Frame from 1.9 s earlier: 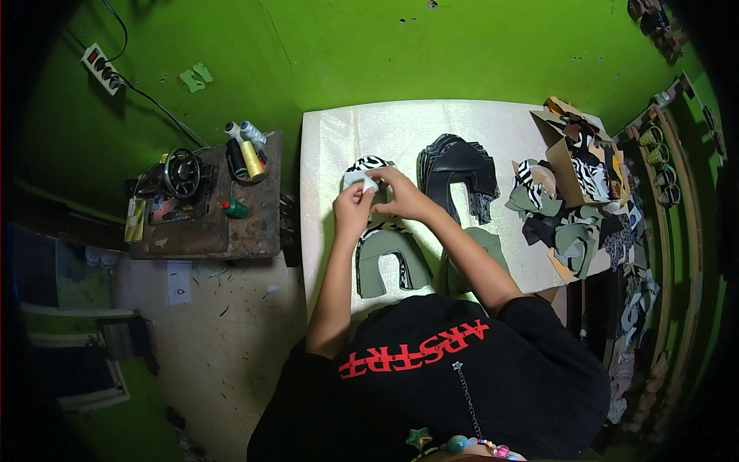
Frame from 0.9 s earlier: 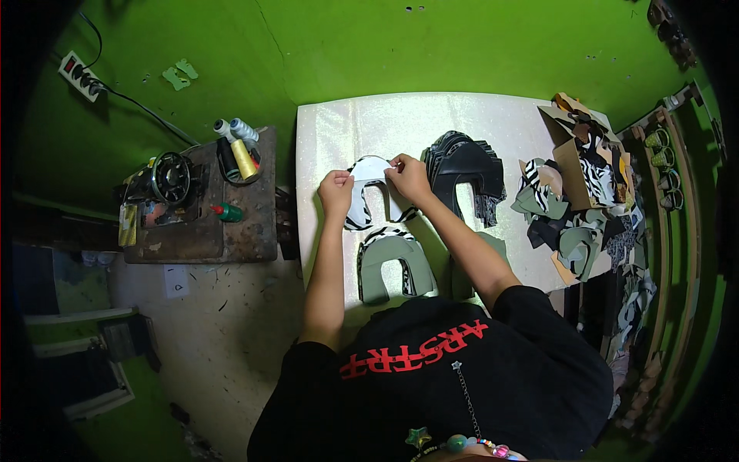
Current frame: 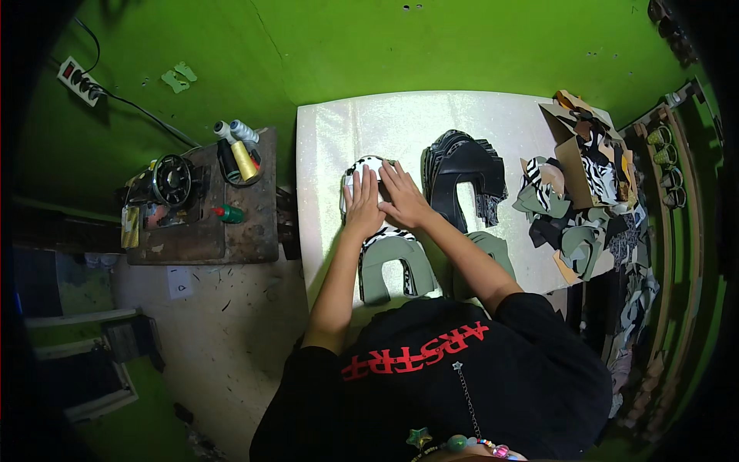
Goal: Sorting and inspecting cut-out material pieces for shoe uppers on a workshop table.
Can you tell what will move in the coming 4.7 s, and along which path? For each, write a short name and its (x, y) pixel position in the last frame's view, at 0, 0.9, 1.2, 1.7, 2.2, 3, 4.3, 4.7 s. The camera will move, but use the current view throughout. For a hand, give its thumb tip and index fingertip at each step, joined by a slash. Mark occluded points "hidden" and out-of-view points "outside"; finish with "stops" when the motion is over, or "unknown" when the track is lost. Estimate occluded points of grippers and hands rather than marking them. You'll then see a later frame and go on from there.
olive U-shaped shoe upper: (576, 237) (576, 237) (576, 237) (576, 237) (576, 237) (594, 243) (544, 276) (530, 280)
left hand: (383, 206)/(371, 171) (383, 201)/(372, 171) (420, 218)/(424, 206) (505, 225)/(509, 222) (549, 243)/(549, 236) (570, 248)/(579, 232) (461, 254)/(458, 250) (445, 253)/(440, 249)
right hand: (381, 204)/(384, 170) (424, 201)/(422, 189) (499, 218)/(496, 215) (549, 233)/(547, 230) (587, 243)/(591, 238) (581, 248)/(583, 244) (514, 245)/(516, 237) (497, 249)/(501, 244)

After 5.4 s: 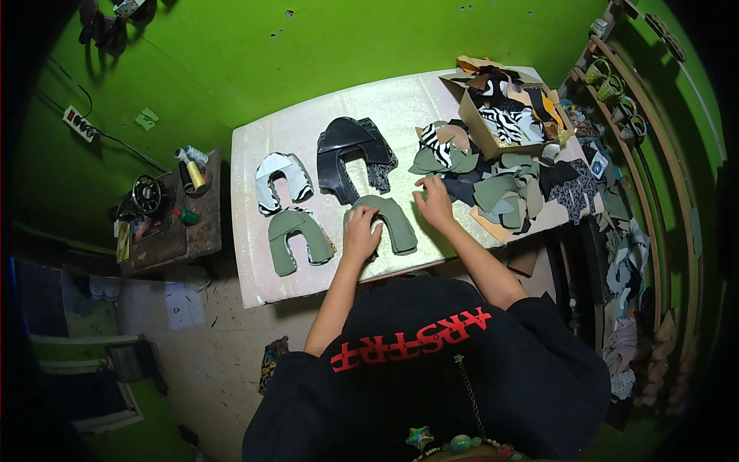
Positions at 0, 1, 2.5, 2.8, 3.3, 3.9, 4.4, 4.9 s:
small olive toe-cap piece: hidden hidden (425, 163) (396, 158) (387, 164) (437, 166) (410, 178) (375, 204)
left hand: (380, 226)/(376, 211) (405, 198)/(404, 190) (420, 174)/(421, 168) (387, 169)/(390, 169) (378, 177)/(380, 171) (429, 182)/(421, 177) (390, 189)/(387, 187) (355, 215)/(354, 210)
right hand: (417, 195)/(420, 186) (455, 137)/(460, 137) (445, 159)/(450, 145) (418, 185)/(419, 175) (416, 186)/(418, 181) (445, 173)/(448, 172) (404, 184)/(407, 183) (386, 205)/(387, 197)

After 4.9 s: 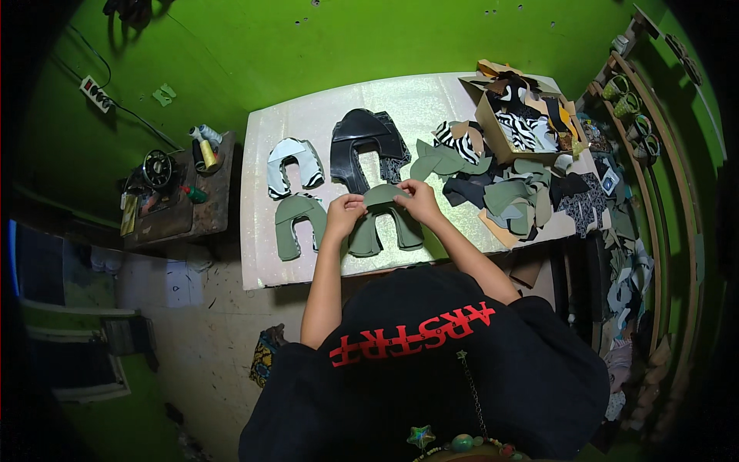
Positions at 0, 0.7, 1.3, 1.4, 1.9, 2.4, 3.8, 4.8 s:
olive U-shaped shoe upper: (505, 193) (505, 193) (505, 193) (505, 193) (505, 193) (505, 193) (508, 185) (429, 160)
left hand: (364, 206)/(364, 201) (362, 214)/(360, 210) (362, 210)/(358, 205) (364, 211)/(362, 204) (403, 217)/(390, 185) (403, 210)/(387, 186) (500, 179)/(499, 177) (433, 152)/(430, 151)
right hand: (396, 199)/(397, 191) (395, 204)/(398, 198) (393, 203)/(404, 193) (394, 203)/(405, 194) (411, 195)/(416, 188) (471, 185)/(470, 181) (512, 197)/(518, 192) (484, 192)/(492, 179)

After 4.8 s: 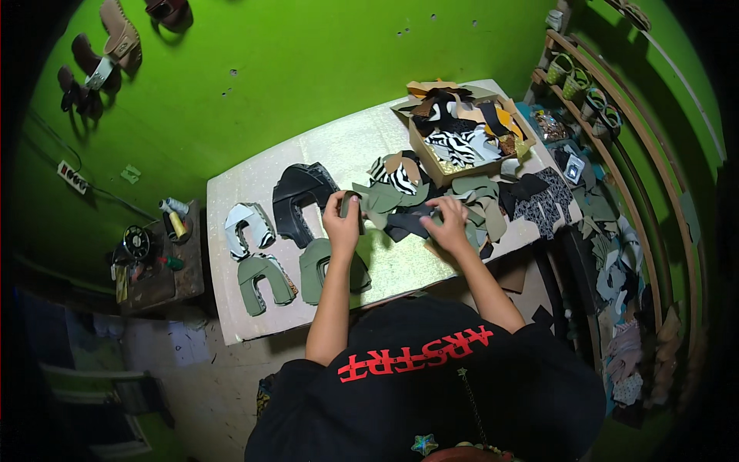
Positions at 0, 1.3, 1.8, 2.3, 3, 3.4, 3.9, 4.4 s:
olive U-shaped shoe upper: (350, 208) (265, 262) (265, 263) (268, 261) (257, 278) stops
small olive toe-cap piece: (362, 210) (362, 210) (362, 210) (362, 210) (362, 210) (362, 210) (373, 201) (377, 214)
left hand: (355, 197)/(353, 196) (255, 284)/(256, 281) (256, 284)/(254, 281) (260, 278)/(252, 270) (261, 266)/(245, 253) (327, 230)/(327, 220) (365, 213)/(365, 202) (372, 218)/(370, 211)
right hand: (422, 222)/(430, 207) (286, 263)/(287, 254) (280, 261)/(293, 257) (283, 270)/(297, 254) (302, 250)/(306, 236) (386, 232)/(389, 226) (421, 224)/(421, 220) (383, 220)/(385, 201)

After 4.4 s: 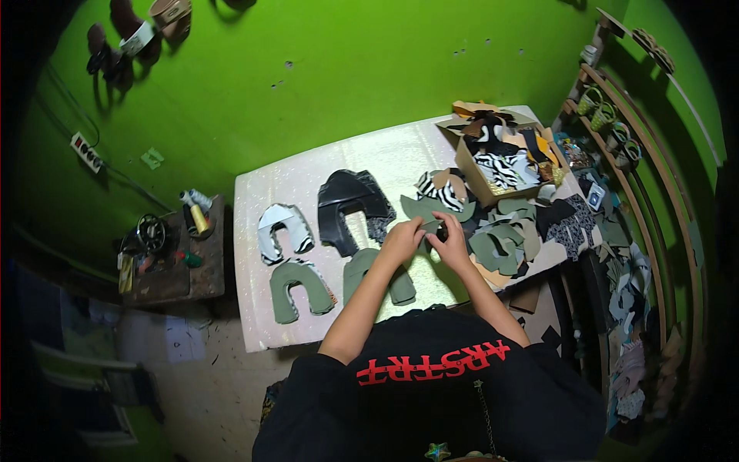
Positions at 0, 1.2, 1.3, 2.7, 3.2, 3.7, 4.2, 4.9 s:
small olive toe-cap piece: (428, 229) (293, 270) (293, 270) (291, 272) (291, 272) (291, 272) (291, 272) hidden
olive U-shaped shoe upper: (488, 241) (488, 241) (488, 241) (488, 241) (490, 243) (477, 237) (417, 231) (298, 271)
left hand: (422, 232)/(420, 225) (284, 278)/(280, 270) (283, 278)/(280, 270) (343, 266)/(345, 259) (451, 261)/(455, 256) (481, 243)/(482, 227) (403, 232)/(404, 233) (284, 282)/(285, 282)
right hand: (433, 234)/(437, 216) (310, 269)/(313, 263) (310, 269)/(313, 262) (389, 266)/(387, 261) (503, 253)/(515, 243) (490, 236)/(491, 233) (441, 235)/(445, 230) (332, 276)/(328, 271)

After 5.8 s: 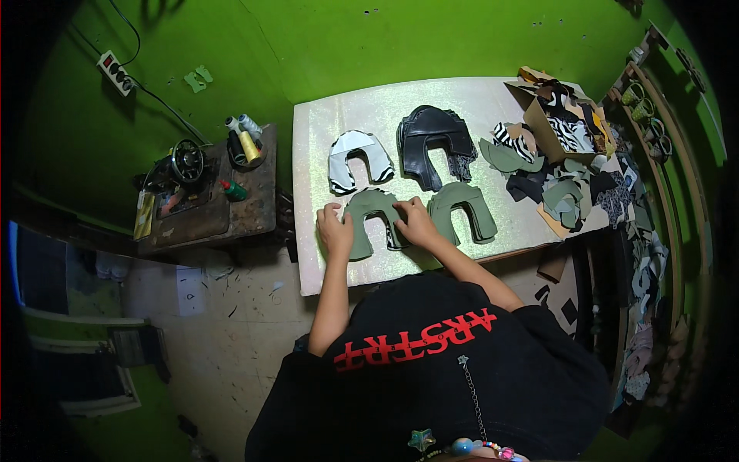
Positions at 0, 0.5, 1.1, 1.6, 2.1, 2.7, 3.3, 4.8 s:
olive U-shaped shoe upper: (372, 202) (390, 199) stops
small olive toe-cap piece: hidden hidden (503, 162) (501, 164) (498, 171) (430, 183) (364, 204) (379, 200)
left hand: (343, 215)/(339, 213) (389, 202)/(386, 193) (493, 180)/(493, 173) (497, 178)/(495, 170) (495, 168)/(490, 174) (424, 198)/(422, 185) (349, 213)/(348, 209) (384, 214)/(380, 201)
right hand: (399, 222)/(397, 207) (430, 207)/(427, 198) (512, 173)/(516, 163) (506, 176)/(509, 166) (497, 175)/(494, 175) (435, 182)/(441, 160) (381, 201)/(389, 200) (414, 202)/(415, 194)

